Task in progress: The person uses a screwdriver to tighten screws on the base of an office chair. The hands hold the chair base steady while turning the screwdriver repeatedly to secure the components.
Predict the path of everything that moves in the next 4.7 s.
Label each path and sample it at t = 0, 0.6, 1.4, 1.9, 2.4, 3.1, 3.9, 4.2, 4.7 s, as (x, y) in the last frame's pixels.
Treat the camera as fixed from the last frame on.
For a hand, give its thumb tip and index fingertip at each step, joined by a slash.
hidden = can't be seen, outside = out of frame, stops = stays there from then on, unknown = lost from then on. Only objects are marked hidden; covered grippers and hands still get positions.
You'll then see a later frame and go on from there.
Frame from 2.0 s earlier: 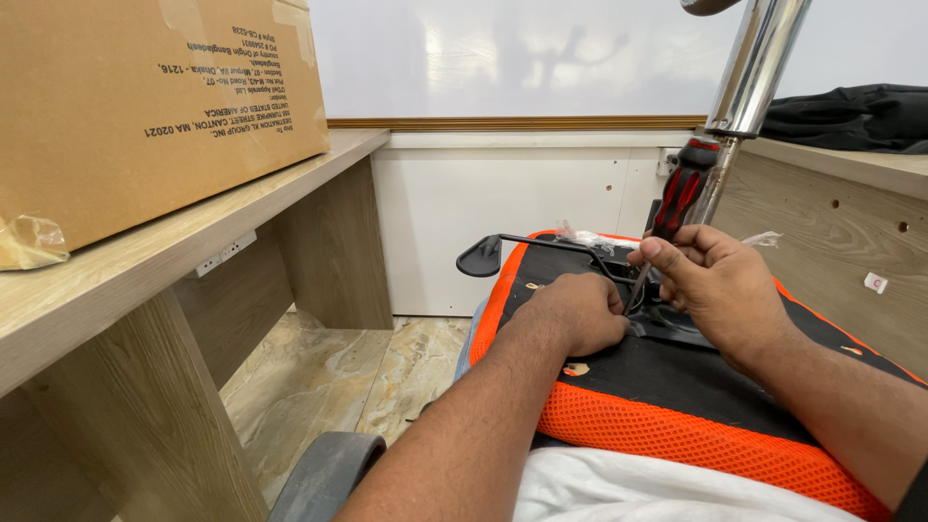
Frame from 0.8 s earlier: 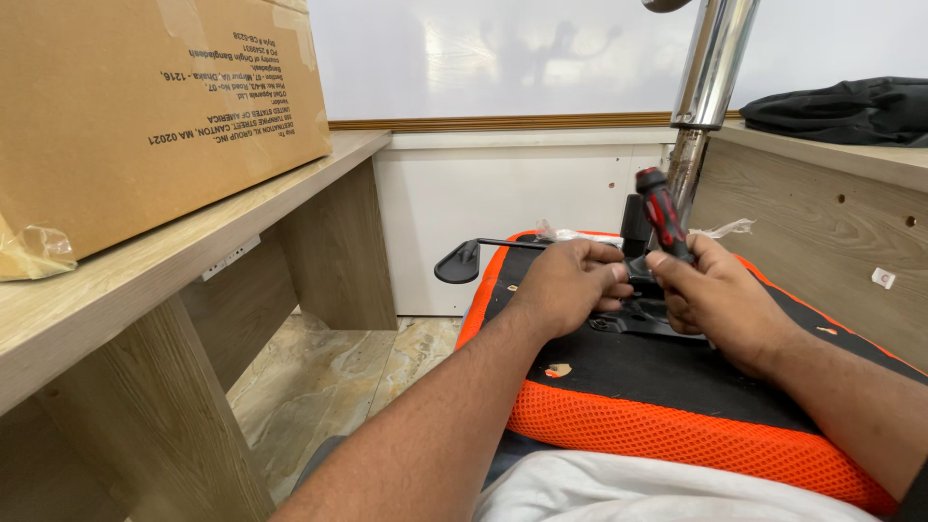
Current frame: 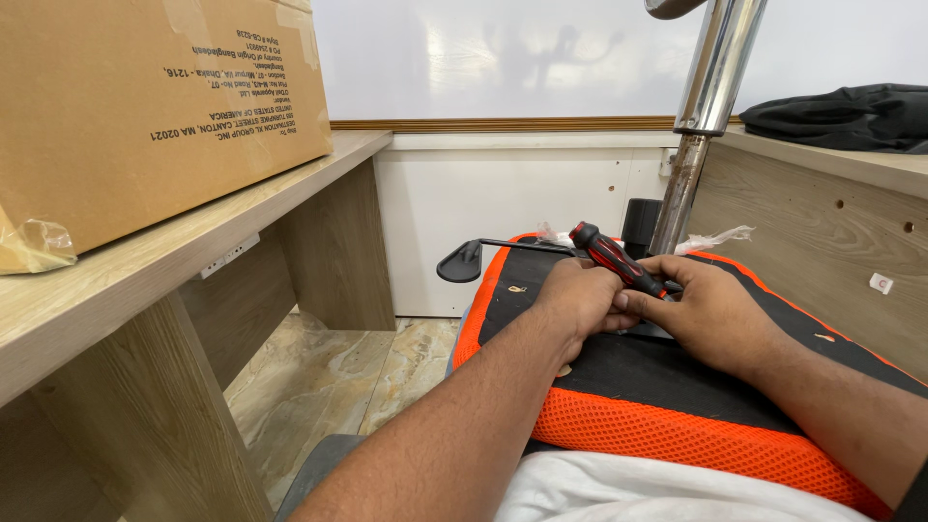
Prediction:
red and black screwdriver: (645, 284) (657, 284) (717, 267) (709, 277) (703, 302) (691, 305) (685, 301) (685, 299) (703, 284)
orange and black office chair: (652, 336) (655, 336) (621, 342) (595, 333) (592, 336) (578, 335) stops
left hand: (616, 283)/(625, 279) (622, 290)/(642, 285) (691, 313)/(677, 293) (681, 315)/(671, 309) (672, 330)/(668, 315) (664, 340)/(652, 333) (672, 337)/(653, 323) (669, 336)/(652, 324) (671, 337)/(660, 325)
right hand: (617, 301)/(632, 278) (629, 297)/(644, 297) (688, 269)/(694, 297) (691, 279)/(701, 300) (686, 305)/(698, 322) (675, 306)/(691, 327) (659, 308)/(692, 331) (659, 308)/(690, 331) (695, 275)/(684, 298)

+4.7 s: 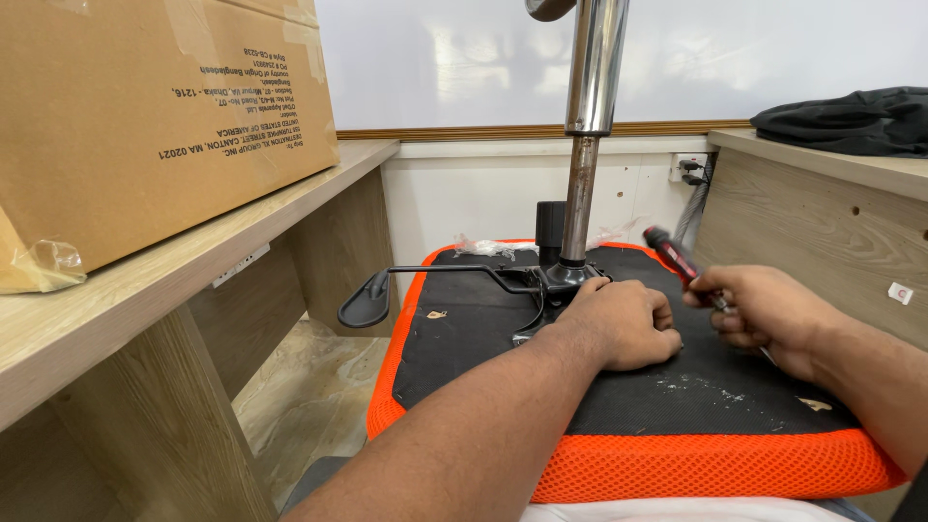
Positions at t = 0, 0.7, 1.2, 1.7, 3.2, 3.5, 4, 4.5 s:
red and black screwdriver: (706, 291) (700, 228) (703, 231) (695, 234) (691, 236) (698, 236) stops
left hand: (673, 346)/(663, 333) (687, 342)/(658, 340) (685, 341)/(663, 340) (686, 345)/(662, 344) (683, 343)/(666, 342) (685, 348)/(654, 350) (683, 350)/(661, 342) (667, 348)/(660, 330)
right hand: (698, 283)/(687, 306) (692, 241)/(722, 202) (692, 248)/(721, 202) (688, 252)/(690, 228) (685, 279)/(670, 279) (671, 284)/(683, 290) stops

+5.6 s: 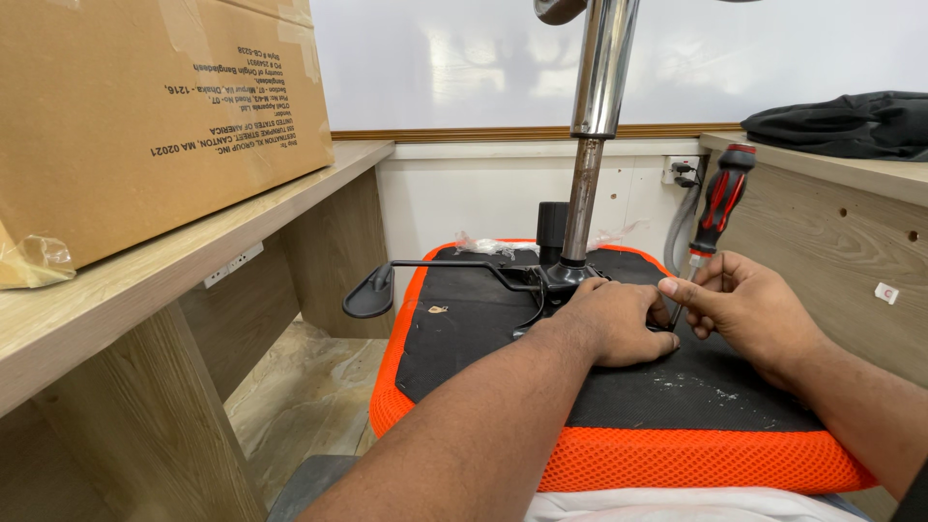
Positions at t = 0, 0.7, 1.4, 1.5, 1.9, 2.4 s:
red and black screwdriver: (705, 241) (698, 242) (686, 237) (696, 240) (685, 238) (683, 239)
left hand: (671, 348)/(658, 326) (673, 344)/(647, 300) (665, 343)/(649, 325) (657, 342)/(650, 333) (642, 336)/(652, 326) (656, 339)/(648, 332)
right hand: (669, 285)/(687, 293) (684, 276)/(665, 277) (670, 282)/(665, 293) stops

